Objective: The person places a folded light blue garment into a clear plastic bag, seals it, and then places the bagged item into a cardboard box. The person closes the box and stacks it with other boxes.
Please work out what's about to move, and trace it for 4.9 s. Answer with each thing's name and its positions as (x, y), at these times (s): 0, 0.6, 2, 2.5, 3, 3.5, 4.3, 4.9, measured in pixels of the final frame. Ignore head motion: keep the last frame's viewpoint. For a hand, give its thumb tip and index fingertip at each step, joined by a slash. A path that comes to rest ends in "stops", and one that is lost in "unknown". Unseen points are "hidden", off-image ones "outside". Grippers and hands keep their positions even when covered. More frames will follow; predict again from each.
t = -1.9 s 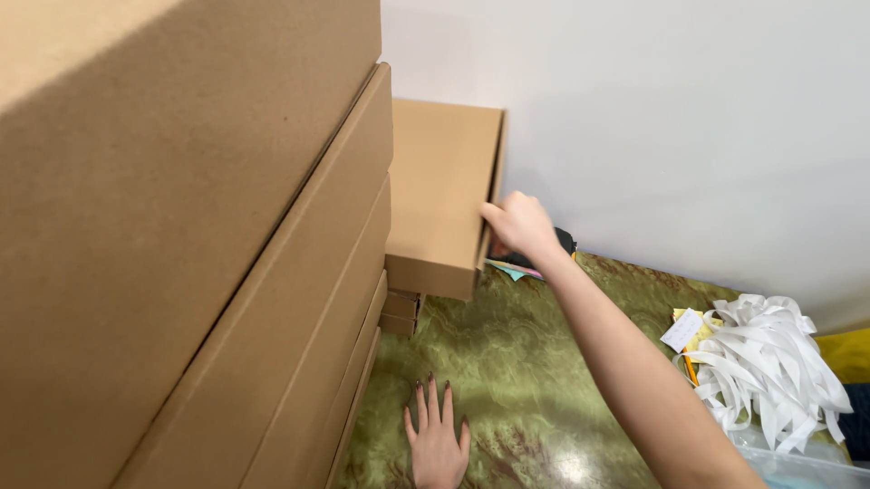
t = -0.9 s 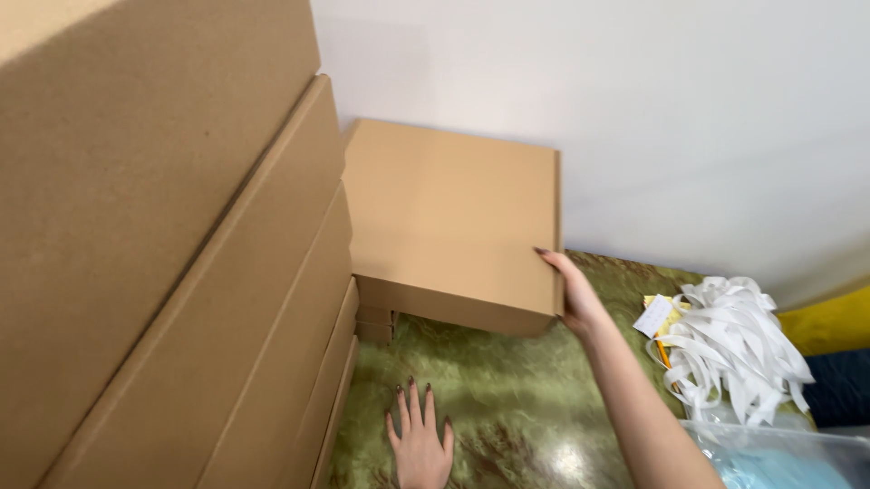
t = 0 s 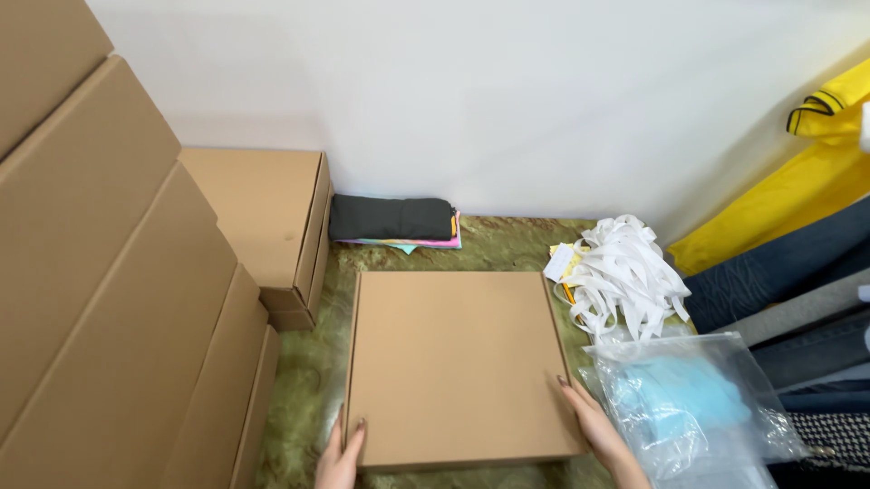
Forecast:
brown cardboard mailer box: (459, 367) (463, 345) (484, 334) (477, 298) (466, 280) (464, 277) (471, 289) (471, 289)
light blue garment in clear plastic bag: (682, 401) (682, 401) (682, 401) (682, 401) (682, 401) (682, 401) (745, 385) (743, 395)
left hand: (359, 419)/(344, 409) (362, 411)/(351, 413) (387, 372)/(363, 351) (443, 363)/(417, 329) (429, 392)/(417, 376) (431, 387)/(427, 373) (699, 405)/(651, 378) (657, 397)/(606, 385)
right hand: (564, 386)/(563, 374) (572, 395)/(580, 377) (670, 333)/(642, 327) (637, 158)/(656, 124) (550, 131)/(583, 90) (586, 303)/(573, 280) (769, 447)/(778, 449) (796, 425)/(840, 437)

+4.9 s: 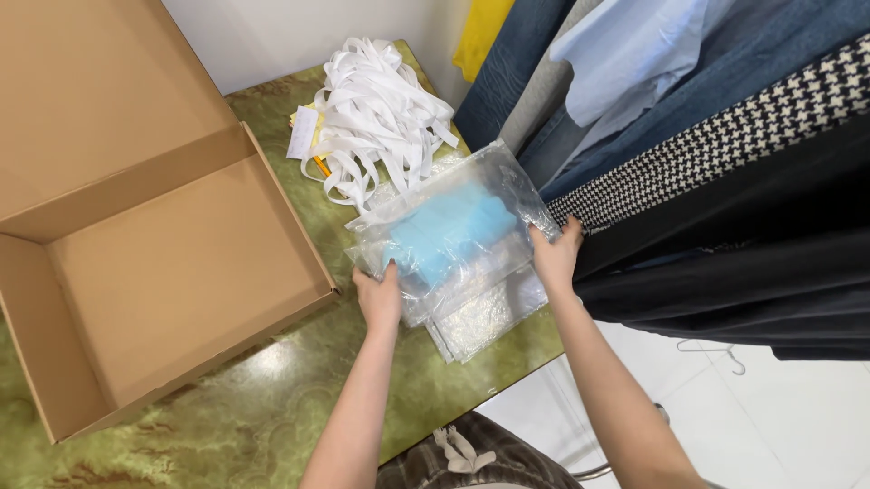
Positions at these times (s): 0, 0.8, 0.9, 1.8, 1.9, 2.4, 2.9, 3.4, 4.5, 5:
brown cardboard mailer box: (150, 244) (150, 244) (150, 244) (150, 244) (150, 244) (150, 244) (150, 244) (150, 244) (127, 217) (102, 285)
light blue garment in clear plastic bag: (453, 231) (448, 243) (454, 251) (167, 289) (113, 287) (65, 259) (97, 244) (125, 245) (125, 245) hidden
left hand: (395, 263)/(358, 268) (391, 278)/(391, 282) (392, 283)/(397, 288) (88, 324)/(100, 320) (40, 323)/(51, 324) (24, 287)/outside (100, 257)/(70, 242) outside outside outside
right hand: (529, 227)/(569, 220) (526, 215)/(528, 220) (532, 217)/(538, 224) (334, 209)/(344, 213) (277, 212)/(284, 217) (198, 227)/(216, 174) (128, 236)/(154, 202) (141, 64)/outside (222, 131)/(226, 118) (241, 235)/(252, 190)

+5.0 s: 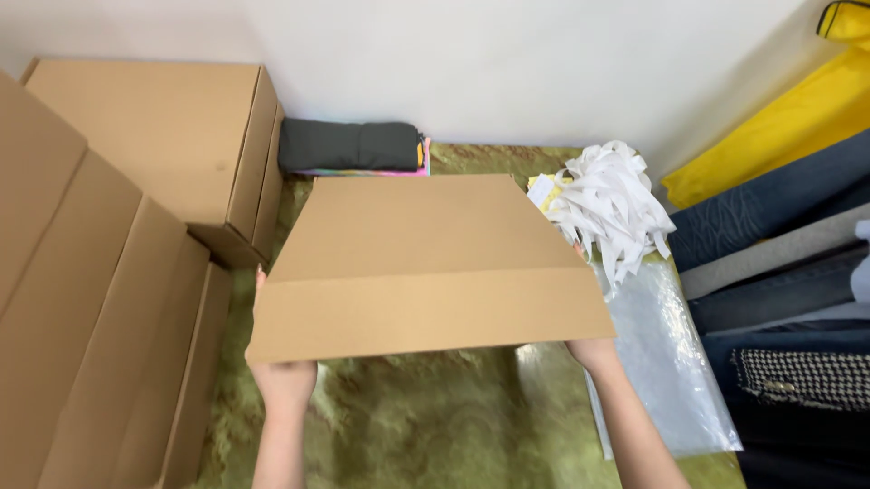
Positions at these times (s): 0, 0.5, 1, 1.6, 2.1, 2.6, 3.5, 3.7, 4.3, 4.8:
brown cardboard mailer box: (428, 272) (421, 300) (421, 303) (421, 300) (418, 309) (426, 291) (432, 204) (434, 203) (435, 216) (425, 215)
left hand: (306, 316)/(284, 275) (263, 421)/(265, 371) (292, 441)/(297, 389) (357, 342)/(327, 310) (316, 363)/(276, 328) (207, 326)/(236, 287) (249, 183)/(259, 190) (244, 184)/(250, 196) (262, 207)/(259, 220) (250, 184)/(238, 140)
right hand: (557, 283)/(574, 251) (591, 383)/(563, 329) (537, 420)/(538, 345) (465, 340)/(495, 297) (517, 347)/(558, 320) (638, 296)/(602, 263) (598, 155)/(591, 184) (596, 154)/(592, 182) (594, 174)/(594, 193) (602, 160)/(606, 115)

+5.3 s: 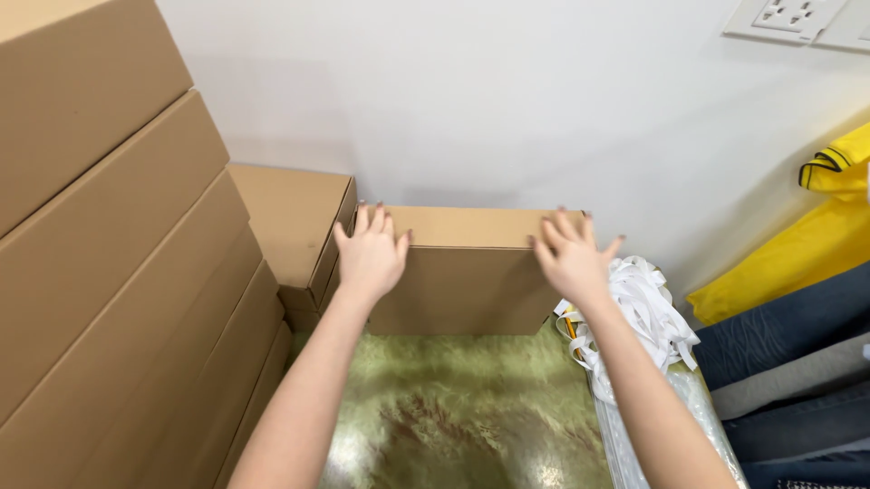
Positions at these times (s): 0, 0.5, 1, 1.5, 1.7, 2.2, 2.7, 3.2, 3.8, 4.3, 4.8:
brown cardboard mailer box: (469, 268) (468, 260) (468, 267) (455, 354) (450, 377) (447, 376) (447, 376) (444, 375) (430, 374) (425, 419) outside
left hand: (406, 232)/(392, 219) (431, 204)/(409, 186) (408, 218)/(383, 208) (373, 363)/(345, 326) (367, 427)/(342, 392) (407, 419)/(389, 388) (404, 373)/(380, 345) (387, 368)/(362, 340) (358, 386)/(331, 364) (329, 448)/(325, 424) outside
right hand: (536, 240)/(539, 224) (482, 214)/(486, 196) (536, 222)/(561, 210) (542, 387)/(616, 320) (535, 450)/(589, 379) (467, 423)/(487, 385) (492, 367)/(516, 340) (507, 357)/(548, 338) (509, 401)/(526, 397) (526, 471)/(537, 453) outside

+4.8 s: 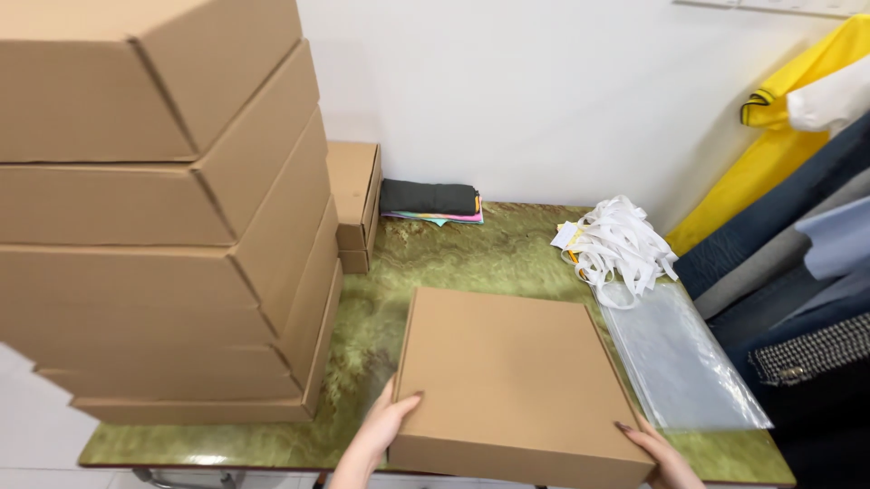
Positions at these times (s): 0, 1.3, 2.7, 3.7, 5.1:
brown cardboard mailer box: (514, 380) outside outside hidden hidden
right hand: (624, 477)/(624, 428) outside outside (584, 337)/(586, 314) (654, 367)/(663, 355)

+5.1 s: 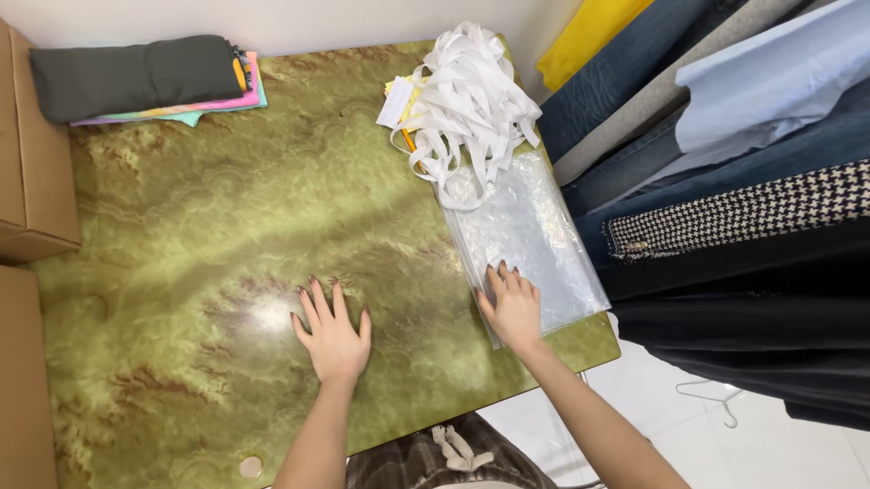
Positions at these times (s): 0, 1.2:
right hand: (478, 293)/(489, 271) (540, 269)/(535, 274)

